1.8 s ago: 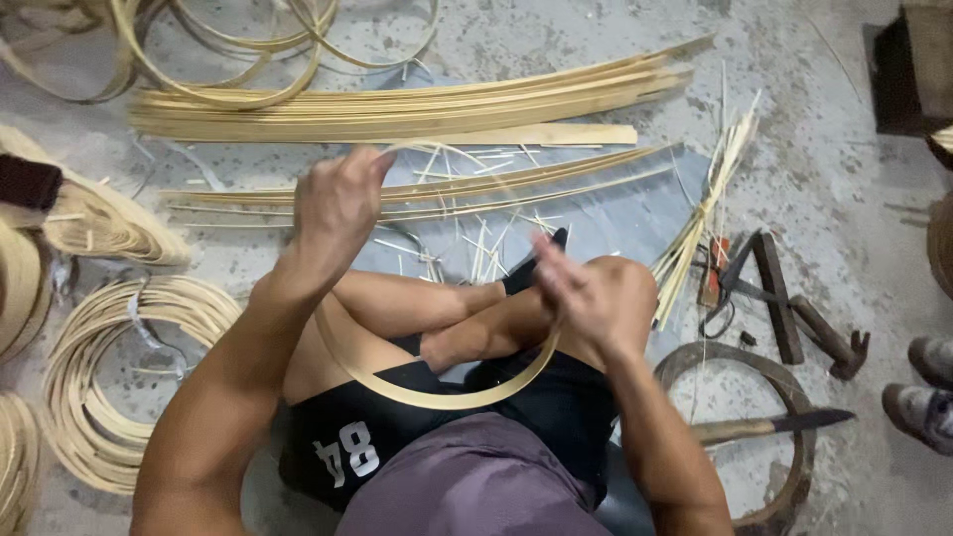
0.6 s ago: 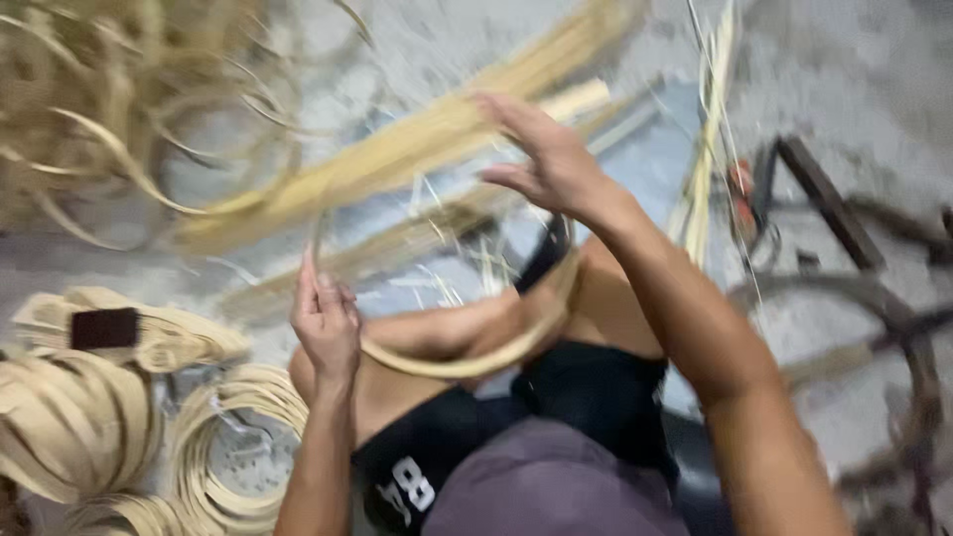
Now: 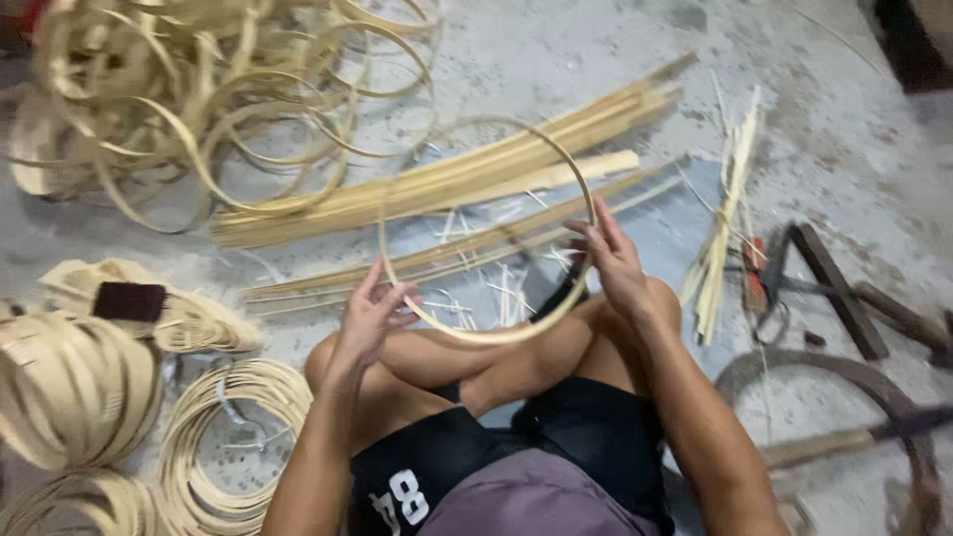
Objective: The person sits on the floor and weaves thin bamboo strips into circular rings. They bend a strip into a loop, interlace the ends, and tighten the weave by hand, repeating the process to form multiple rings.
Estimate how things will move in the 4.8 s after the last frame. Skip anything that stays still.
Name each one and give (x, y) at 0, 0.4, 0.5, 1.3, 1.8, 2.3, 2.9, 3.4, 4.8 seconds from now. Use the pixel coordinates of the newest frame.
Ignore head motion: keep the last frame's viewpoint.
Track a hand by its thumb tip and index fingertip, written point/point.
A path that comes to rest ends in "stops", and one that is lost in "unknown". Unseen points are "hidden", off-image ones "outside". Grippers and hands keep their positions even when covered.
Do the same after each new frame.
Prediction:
finished bamboo ring: (487, 228) outside outside hidden hidden hidden hidden hidden hidden
pair of wide flat bamboo strips: (469, 259) (469, 259) (469, 259) (463, 272) (438, 289) (454, 269) (494, 273) (476, 298) (403, 263)
left hand: (401, 291)/(379, 260) (281, 185)/(261, 174) (339, 206)/(338, 201) (413, 280)/(436, 294) (417, 295)/(422, 295) (386, 285)/(398, 286) (351, 290)/(363, 286) (321, 299)/(340, 293) (368, 287)/(382, 294)
right hand: (593, 233)/(599, 201) (587, 250)/(573, 244) (581, 253)/(568, 247) (574, 272)/(565, 267) (578, 275)/(567, 270) (588, 276)/(585, 271) (659, 255)/(652, 241) (595, 258)/(588, 251) (590, 216)/(577, 211)

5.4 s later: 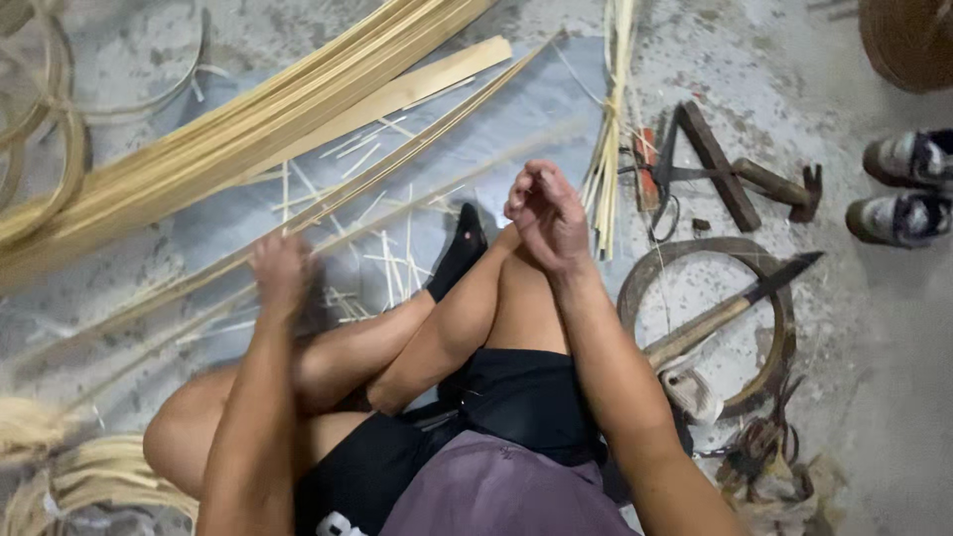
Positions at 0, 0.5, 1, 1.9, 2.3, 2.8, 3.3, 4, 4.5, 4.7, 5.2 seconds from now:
pair of wide flat bamboo strips: (335, 243) (371, 228) (367, 238) (313, 264) (313, 266) (332, 307) (364, 419) (337, 439) (326, 438) (321, 440) (317, 437)
left hand: (317, 255)/(302, 244) (312, 276)/(299, 270) (315, 305)/(320, 292) (181, 339)/(190, 324) outside unknown
right hand: (554, 177)/(536, 166) (491, 182)/(479, 172) (504, 173)/(479, 173) (581, 125)/(573, 135) unknown

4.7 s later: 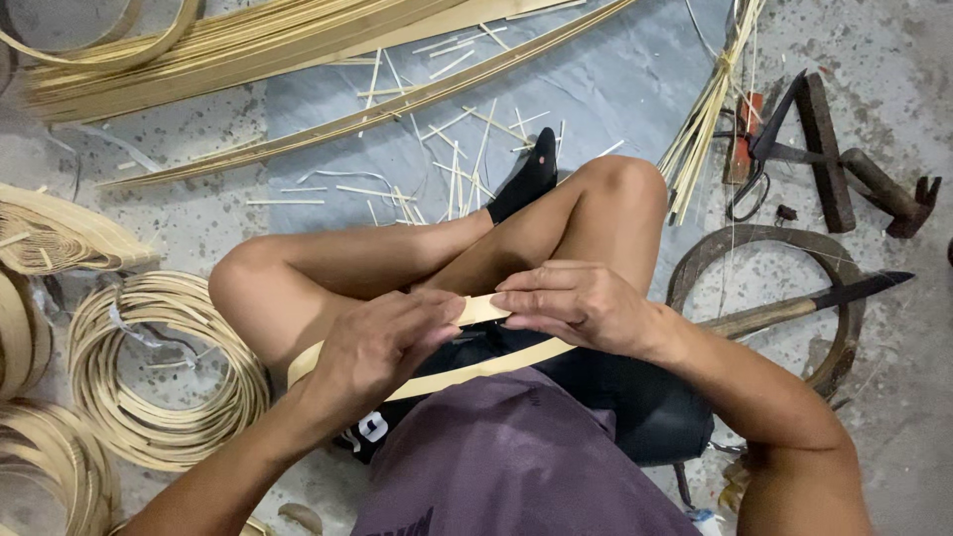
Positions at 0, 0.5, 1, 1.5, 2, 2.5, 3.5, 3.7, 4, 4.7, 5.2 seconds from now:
pair of wide flat bamboo strips: (451, 353) (448, 349) (456, 346) (456, 346) (449, 349) (457, 339) (473, 345) (466, 346) (465, 342) (438, 353) (467, 338)
thin bamboo binding strip: hidden hidden hidden hidden hidden hidden (681, 136) (680, 172) (615, 340) (541, 285) (492, 249)
left hand: (453, 331)/(455, 302) (454, 335)/(464, 301) (449, 340)/(473, 304) (435, 345)/(476, 300) (441, 348)/(438, 314) (402, 303)/(399, 293) (427, 304)/(431, 285) (447, 300)/(449, 279) (444, 327)/(461, 289) (471, 340)/(476, 312) (461, 334)/(479, 307)
right hand: (517, 328)/(497, 299) (511, 334)/(497, 307) (504, 334)/(495, 310) (502, 335)/(487, 307) (492, 328)/(485, 311) (701, 189)/(699, 191) (649, 215)/(646, 223) (672, 259)/(673, 268) (638, 376)/(633, 362) (495, 308)/(496, 303) (518, 355)/(497, 326)

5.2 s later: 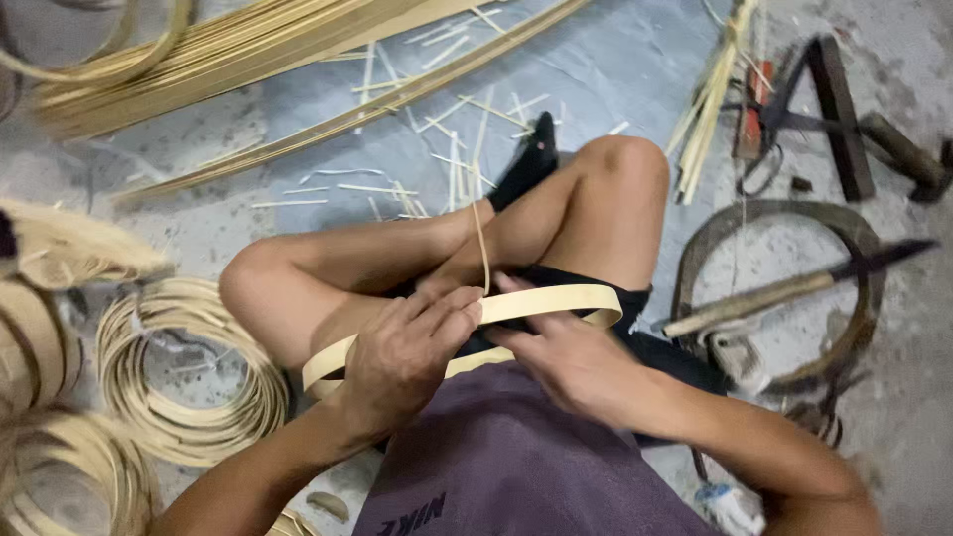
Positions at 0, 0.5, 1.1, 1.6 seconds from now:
thin bamboo binding strip: (481, 246) (442, 257) (476, 379) (449, 244)
left hand: (456, 333)/(471, 305) (456, 331)/(463, 307) (459, 302)/(442, 269) (471, 338)/(461, 311)
right hand: (514, 350)/(490, 323) (457, 284)/(452, 280) (492, 361)/(476, 345) (441, 240)/(466, 255)

